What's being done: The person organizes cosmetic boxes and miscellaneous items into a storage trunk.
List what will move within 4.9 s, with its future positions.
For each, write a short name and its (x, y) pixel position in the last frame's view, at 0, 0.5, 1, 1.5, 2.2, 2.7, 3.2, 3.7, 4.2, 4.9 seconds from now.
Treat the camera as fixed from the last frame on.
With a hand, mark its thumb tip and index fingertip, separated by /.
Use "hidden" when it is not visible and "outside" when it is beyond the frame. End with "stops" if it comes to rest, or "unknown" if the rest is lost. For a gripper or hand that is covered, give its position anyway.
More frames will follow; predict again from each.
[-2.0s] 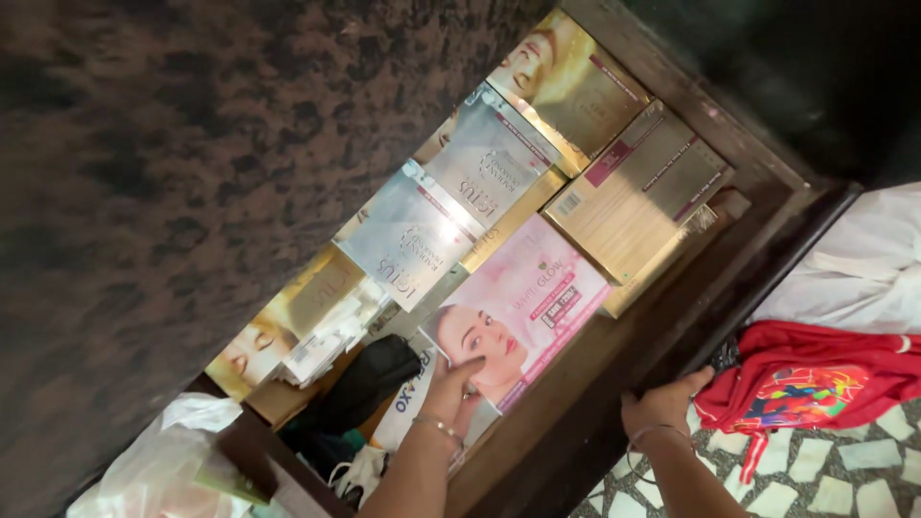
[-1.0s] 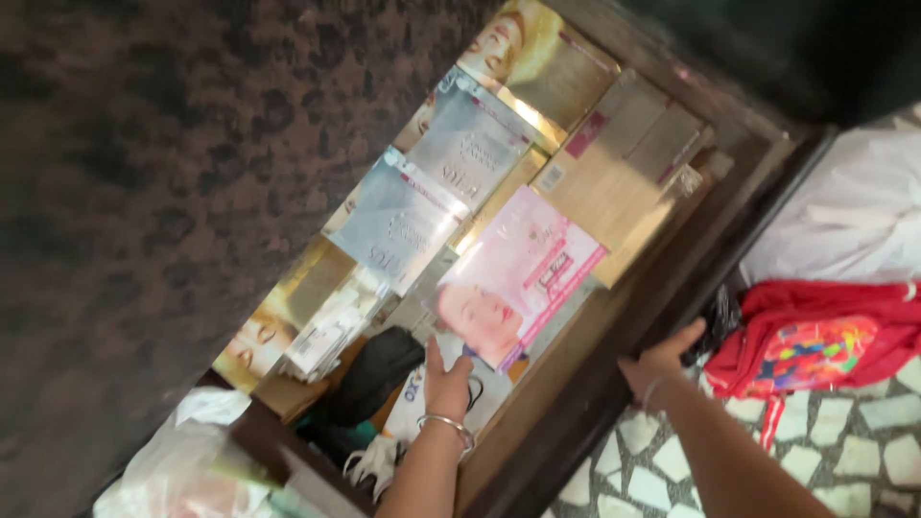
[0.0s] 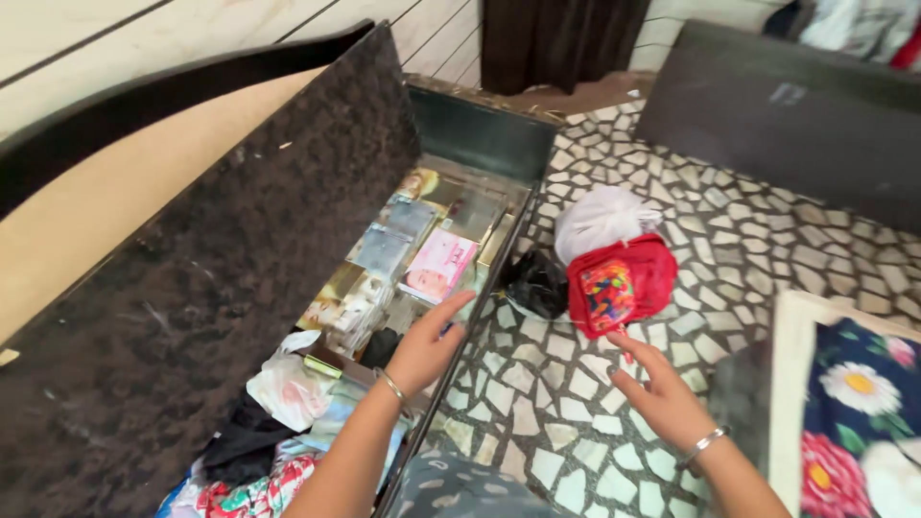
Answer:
gold Lotus box with face picture: hidden hidden hidden outside outside outside outside outside outside (698, 507)
left hand: (460, 329)/(471, 295) (462, 512)/(493, 468) outside outside outside outside unknown
right hand: (614, 377)/(610, 337) outside outside outside outside outside outside outside unknown

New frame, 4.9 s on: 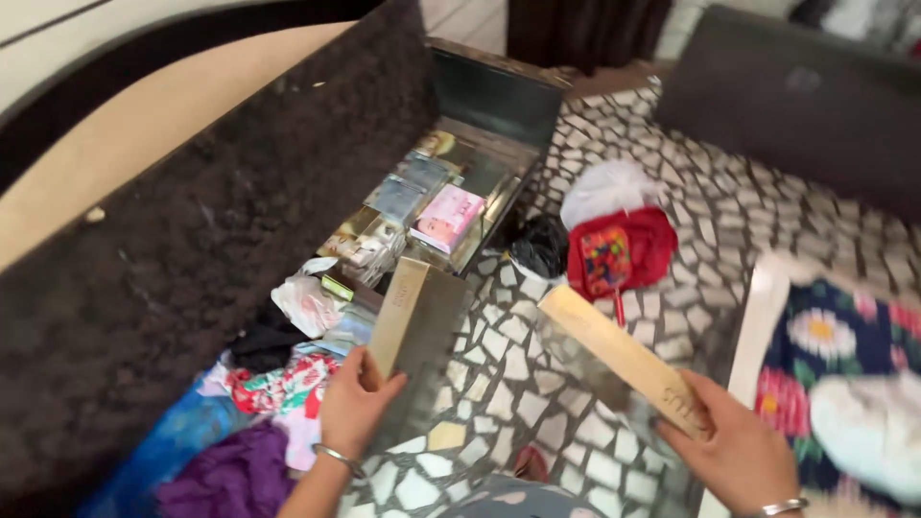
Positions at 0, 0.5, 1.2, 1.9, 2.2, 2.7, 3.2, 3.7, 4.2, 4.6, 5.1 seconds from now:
gold cosmetic box with maroon label: (412, 342) (416, 257) (386, 191) (426, 236) (436, 234) (444, 232) (448, 220) (476, 235) (470, 226) (472, 232) (475, 240)
gold Lotus box with face picture: (622, 360) (562, 229) (476, 183) (468, 246) (466, 246) (481, 250) (487, 254) hidden hidden hidden hidden
left hand: (404, 380)/(374, 362) (414, 294)/(384, 283) (391, 214)/(368, 214) (436, 248)/(414, 244) (442, 246)/(420, 244) (448, 247)/(428, 243) (452, 239)/(440, 226) (467, 231)/(461, 220) (469, 241)/(463, 230) (455, 262)/(445, 265) (459, 269)/(453, 272)
right hand: (659, 423)/(688, 375) (603, 231)/(597, 200) (499, 152)/(482, 142) (482, 211)/(469, 213) (474, 215)/(464, 216) (486, 223)/(483, 226) (495, 227)/(487, 231) (507, 231)/(501, 229) (494, 211)/(493, 210) (492, 220)/(482, 216) (493, 223)/(485, 223)

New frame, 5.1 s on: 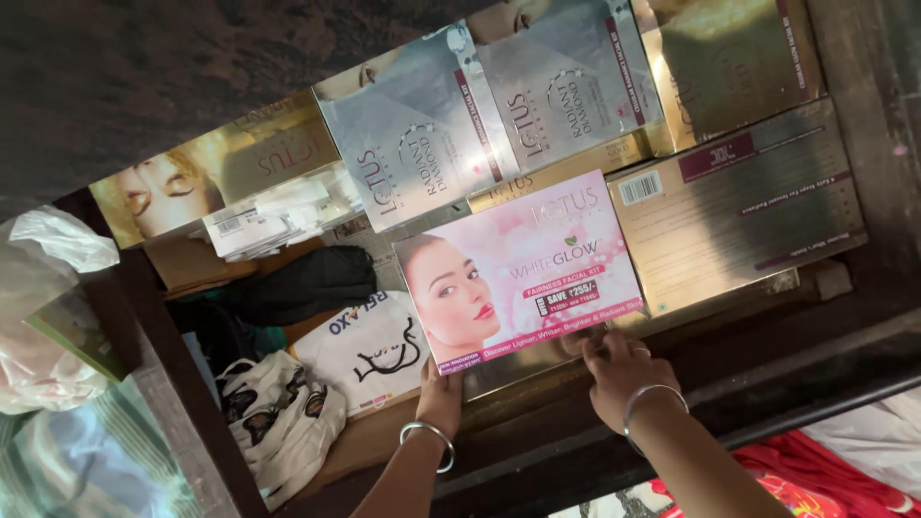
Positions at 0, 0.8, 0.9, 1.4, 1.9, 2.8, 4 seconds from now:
white Relaxo printed bag: (361, 353) (361, 353) (356, 353) (331, 371) (352, 375) stops
left hand: (459, 363)/(450, 342) (400, 379)/(409, 366) (391, 386)/(402, 371) (313, 421)/(335, 397) outside/(145, 474) unknown
right hand: (598, 386)/(591, 340) (573, 401)/(556, 368) (561, 420)/(540, 387) (494, 467)/(477, 427) outside unknown

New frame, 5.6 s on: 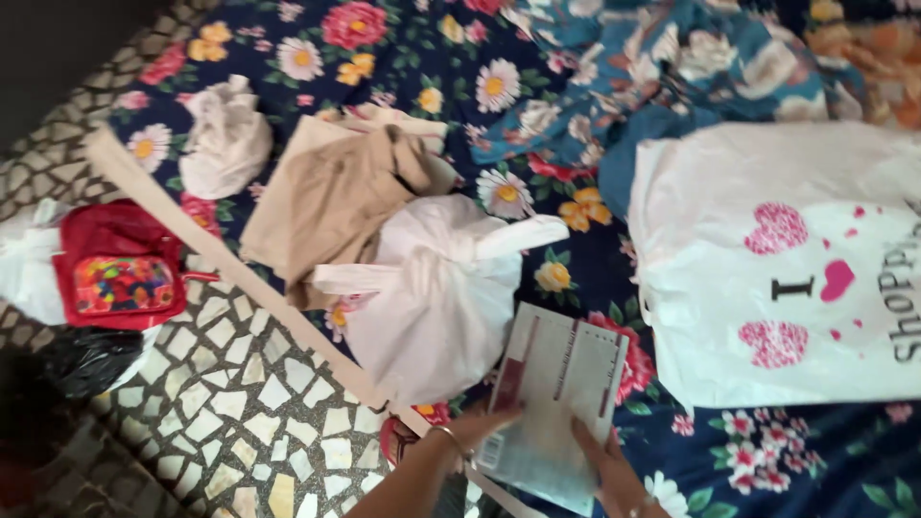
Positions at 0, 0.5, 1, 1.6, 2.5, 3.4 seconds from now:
stack of silver cosmetic boxes: (553, 403) (610, 358) outside outside outside outside
left hand: (522, 414)/(508, 400) (511, 480)/(480, 358) outside outside outside outside

